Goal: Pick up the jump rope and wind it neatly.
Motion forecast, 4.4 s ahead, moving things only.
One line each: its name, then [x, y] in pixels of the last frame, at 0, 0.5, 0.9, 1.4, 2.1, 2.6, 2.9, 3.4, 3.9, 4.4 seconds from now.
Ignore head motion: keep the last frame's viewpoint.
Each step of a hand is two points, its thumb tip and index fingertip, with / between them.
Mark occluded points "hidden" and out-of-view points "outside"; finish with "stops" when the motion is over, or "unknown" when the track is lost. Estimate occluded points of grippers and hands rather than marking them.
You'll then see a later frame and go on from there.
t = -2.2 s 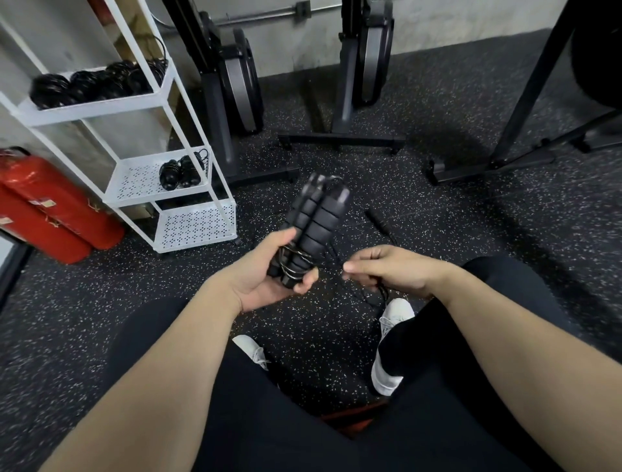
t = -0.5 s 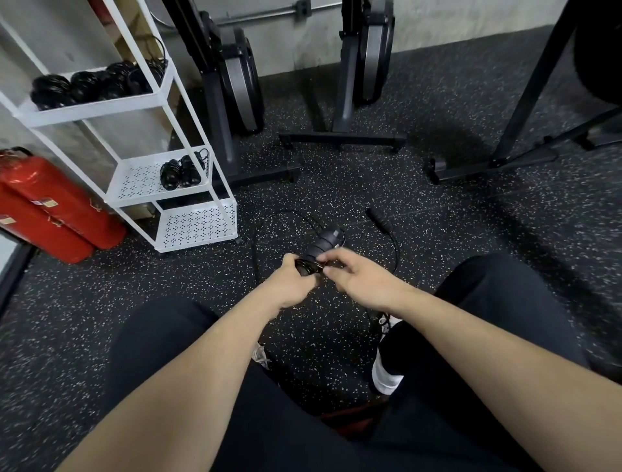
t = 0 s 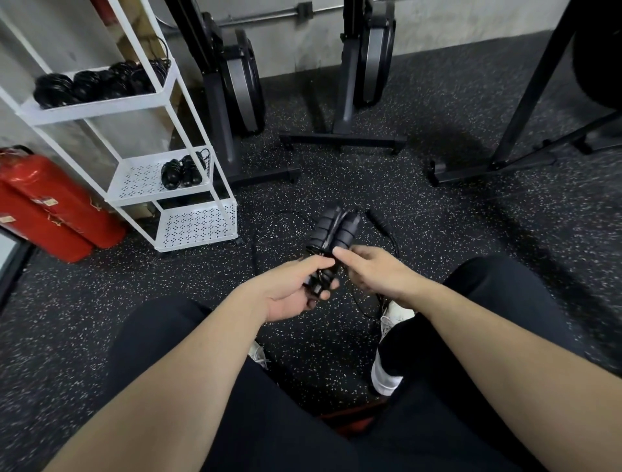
black jump rope with foam handles: [329, 249] [338, 248] [339, 244] [306, 231] [310, 243] [351, 308] [345, 310] [324, 276] [318, 267] [318, 252]
left hand: [336, 262]/[340, 269] [333, 239]/[340, 255] [329, 236]/[331, 246] [300, 226]/[318, 237] [305, 236]/[327, 259] [345, 315]/[343, 280] [344, 318]/[341, 295] [342, 278]/[321, 276] [333, 263]/[321, 260] [321, 237]/[331, 251]
right hand: [331, 249]/[331, 261] [334, 250]/[340, 253] [332, 249]/[337, 256] [339, 252]/[334, 265] [341, 262]/[359, 274] [346, 282]/[351, 279] [336, 283]/[347, 281] [329, 271]/[323, 269] [330, 256]/[333, 274] [335, 239]/[339, 263]

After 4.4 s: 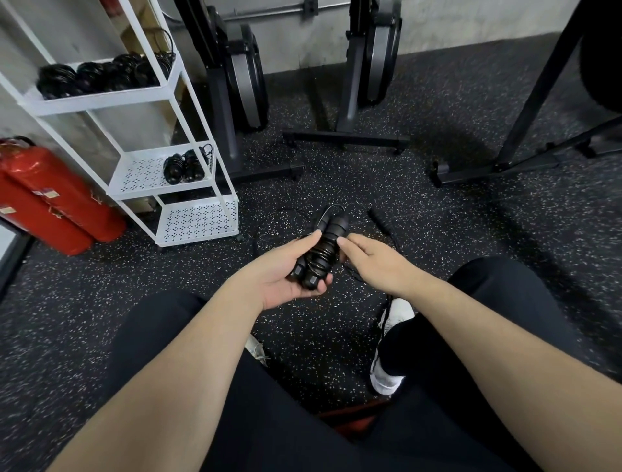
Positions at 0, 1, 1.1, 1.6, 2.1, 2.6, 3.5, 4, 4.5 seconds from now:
black jump rope with foam handles: [322, 250] [298, 229] [291, 227] [315, 251] [342, 305] [336, 273] [317, 254] [321, 256] [302, 234]
left hand: [326, 235]/[335, 249] [292, 221]/[317, 233] [285, 219]/[312, 229] [313, 238]/[338, 255] [342, 302]/[342, 282] [342, 276]/[337, 257] [314, 241]/[316, 240] [326, 225]/[329, 258] [299, 217]/[321, 231]
right hand: [339, 238]/[342, 261] [340, 246]/[341, 264] [345, 243]/[342, 258] [339, 257]/[359, 272] [344, 278]/[364, 271] [337, 259]/[352, 268] [335, 248]/[335, 269] [334, 250]/[336, 273] [338, 243]/[332, 269]

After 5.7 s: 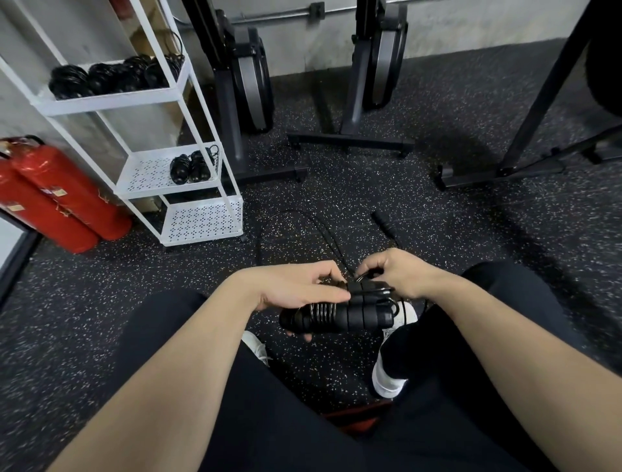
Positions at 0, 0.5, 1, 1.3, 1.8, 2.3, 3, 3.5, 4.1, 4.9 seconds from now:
black jump rope with foam handles: [340, 309] [337, 302] [332, 264] [323, 256] [319, 252] [303, 238] [345, 300] [352, 306] [336, 266] [348, 268]
left hand: [348, 295]/[343, 291] [348, 307]/[345, 286] [336, 269]/[320, 260] [330, 254]/[317, 252] [307, 233]/[312, 243] [304, 220]/[324, 232] [350, 294]/[365, 275] [354, 330]/[353, 256] [344, 264]/[331, 247] [353, 245]/[347, 226]
right hand: [356, 287]/[354, 284] [347, 277]/[344, 276] [349, 261]/[360, 274] [343, 256]/[332, 266] [343, 252]/[335, 264] [347, 251]/[356, 274] [384, 281]/[368, 286] [366, 284]/[353, 280] [346, 255]/[341, 242] [357, 230]/[361, 235]

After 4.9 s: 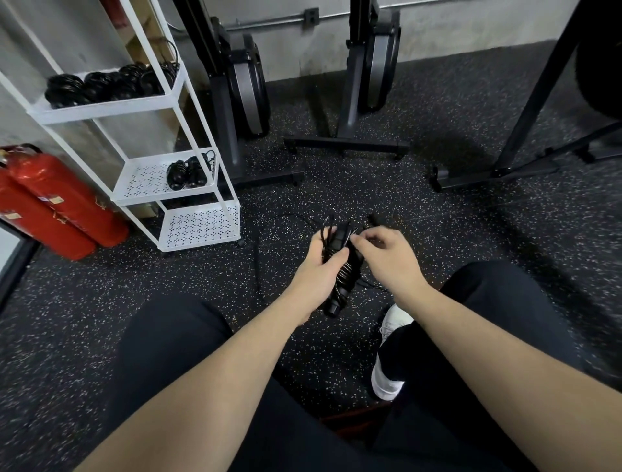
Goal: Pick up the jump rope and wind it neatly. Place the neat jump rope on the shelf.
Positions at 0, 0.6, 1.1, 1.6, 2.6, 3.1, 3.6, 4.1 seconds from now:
black jump rope with foam handles: [343, 271] [350, 275] [343, 282] [345, 284] [327, 281] [322, 270] [294, 221] [206, 199]
left hand: [347, 248]/[342, 229] [338, 228]/[345, 242] [332, 238]/[336, 248] [333, 238]/[334, 247] [321, 247]/[332, 243] [329, 276]/[317, 237] [289, 231]/[281, 198] [214, 204]/[195, 189]
right hand: [351, 233]/[356, 238] [351, 240]/[357, 245] [343, 244]/[356, 252] [342, 246]/[358, 255] [339, 255]/[339, 251] [329, 258]/[337, 258] [283, 221]/[284, 225] [228, 193]/[229, 188]

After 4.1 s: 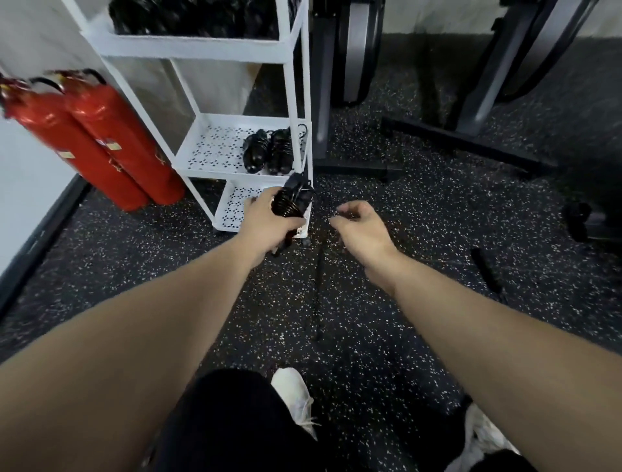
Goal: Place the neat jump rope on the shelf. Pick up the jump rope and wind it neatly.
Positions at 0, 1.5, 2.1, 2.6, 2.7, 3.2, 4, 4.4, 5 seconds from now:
black jump rope with foam handles: [291, 202] [227, 145] stops
black jump rope with foam handles: [398, 243] [398, 243] [398, 243] [398, 243] [420, 295] [419, 288] [511, 327] [476, 385] [483, 438]
left hand: [306, 222]/[283, 191] [285, 187]/[289, 180] [392, 288]/[394, 286] [399, 306]/[404, 308] [402, 309]/[407, 311] [414, 318]/[419, 318] [540, 346]/[522, 355] [561, 341]/[555, 368] outside
right hand: [334, 217]/[336, 209] [333, 230]/[328, 229] [416, 298]/[421, 296] [440, 331]/[443, 335] [436, 336]/[439, 335] [432, 318]/[433, 317] [572, 249]/[550, 255] [549, 413]/[516, 347] outside/[611, 438]

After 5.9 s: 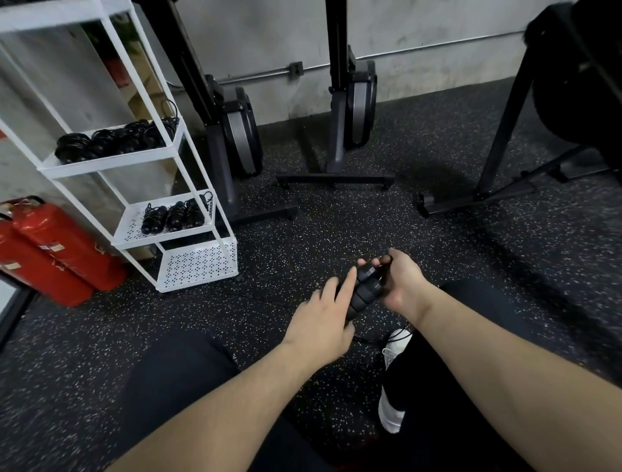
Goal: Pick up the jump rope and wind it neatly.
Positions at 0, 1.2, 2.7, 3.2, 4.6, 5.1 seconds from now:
black jump rope with foam handles: [363, 292] [311, 306] [270, 282] [318, 315] [293, 294] [299, 281]
left hand: [354, 320]/[351, 263] [317, 322]/[327, 303] [286, 287]/[286, 284] [312, 338]/[328, 319] [310, 305]/[301, 296] [305, 290]/[305, 281]
right hand: [388, 252]/[385, 261] [346, 260]/[344, 243] [328, 307]/[327, 327] [346, 311]/[354, 313] [316, 299]/[308, 313] [328, 296]/[326, 312]

